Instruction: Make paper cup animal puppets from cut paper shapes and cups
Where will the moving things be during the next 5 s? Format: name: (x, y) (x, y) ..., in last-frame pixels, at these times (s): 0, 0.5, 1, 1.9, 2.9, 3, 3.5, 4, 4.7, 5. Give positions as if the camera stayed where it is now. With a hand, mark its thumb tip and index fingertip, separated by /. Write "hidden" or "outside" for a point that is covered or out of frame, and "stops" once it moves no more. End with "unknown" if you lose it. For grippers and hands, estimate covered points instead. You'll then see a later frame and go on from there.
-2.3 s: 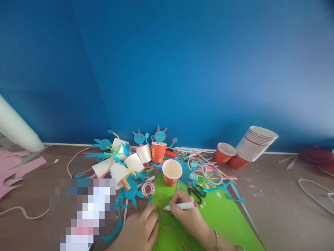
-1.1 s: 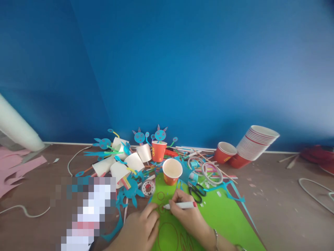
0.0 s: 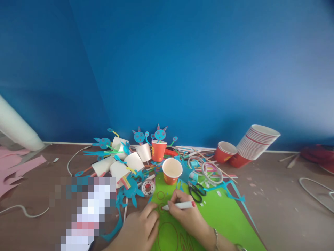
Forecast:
white marker with red end: (179, 206) (178, 206) (180, 201) (177, 193) stops
right hand: (170, 203)/(174, 208) (169, 203)/(174, 208) (171, 198)/(175, 203) (167, 190)/(171, 194) (167, 191)/(171, 196) stops

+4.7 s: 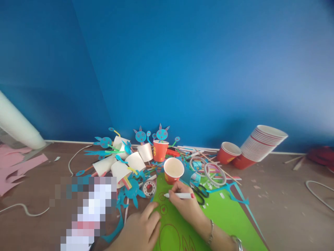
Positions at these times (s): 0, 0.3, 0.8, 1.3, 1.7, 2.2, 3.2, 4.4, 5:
white marker with red end: (179, 196) (179, 197) (179, 195) (179, 195) (179, 196) (178, 196) (178, 196) (186, 192) (188, 207)
left hand: (153, 221)/(158, 222) (153, 221)/(158, 222) (153, 221)/(159, 221) (153, 222)/(158, 222) (153, 222)/(158, 222) (153, 222)/(159, 222) (153, 222)/(158, 223) (154, 221)/(160, 222) (153, 219)/(161, 212)
right hand: (170, 192)/(175, 197) (170, 194)/(175, 198) (171, 191)/(174, 197) (171, 192)/(174, 197) (170, 193)/(174, 198) (170, 192)/(174, 198) (169, 192)/(174, 198) (175, 189)/(179, 195) (175, 200)/(177, 207)

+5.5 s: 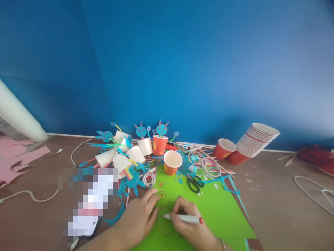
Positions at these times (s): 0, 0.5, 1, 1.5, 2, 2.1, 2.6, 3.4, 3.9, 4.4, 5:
white marker with red end: (184, 218) (181, 219) (181, 218) (183, 218) (184, 220) (184, 220) (183, 221) (186, 213) (189, 216) stops
right hand: (171, 215)/(176, 218) (169, 217)/(175, 221) (168, 215)/(174, 220) (171, 214)/(176, 219) (174, 217)/(179, 220) (174, 217)/(179, 220) (172, 218)/(177, 222) (173, 207)/(178, 214) (176, 211)/(182, 217) (175, 212)/(180, 216) (178, 209)/(183, 215)

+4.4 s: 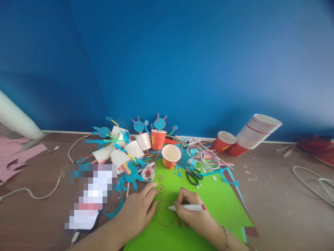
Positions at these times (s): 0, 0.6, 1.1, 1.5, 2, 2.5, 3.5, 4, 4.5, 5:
white marker with red end: (187, 208) (188, 206) (190, 207) (189, 209) (187, 208) (191, 197) (182, 207) stops
left hand: (153, 201)/(159, 195) (153, 200)/(159, 195) (153, 201)/(159, 195) (153, 201)/(158, 196) (153, 201)/(159, 195) (155, 205)/(159, 195) (164, 227)/(161, 191) stops
right hand: (174, 204)/(180, 208) (177, 202)/(182, 207) (179, 204)/(184, 208) (177, 206)/(182, 210) (175, 205)/(180, 210) (178, 190)/(184, 197) (171, 205)/(175, 208) (170, 206)/(174, 209) stops

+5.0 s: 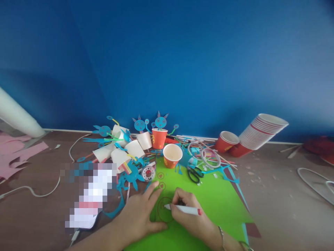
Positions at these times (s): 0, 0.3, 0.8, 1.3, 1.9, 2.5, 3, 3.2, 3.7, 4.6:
white marker with red end: (183, 209) (183, 210) (183, 208) (182, 208) (190, 206) stops
right hand: (173, 207)/(176, 210) (172, 208)/(176, 211) (172, 207)/(176, 210) (171, 207)/(175, 210) (177, 203)/(182, 206) stops

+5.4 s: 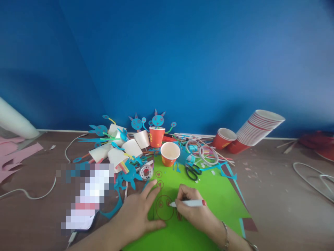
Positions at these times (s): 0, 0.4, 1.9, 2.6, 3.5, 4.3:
white marker with red end: (188, 204) (190, 194) (186, 208) (187, 207) (187, 208) (188, 205)
left hand: (162, 224)/(160, 189) (162, 221)/(160, 187) (156, 216)/(160, 189) stops
right hand: (175, 202)/(180, 205) (177, 191)/(182, 196) (173, 205)/(179, 208) (175, 204)/(180, 208) stops

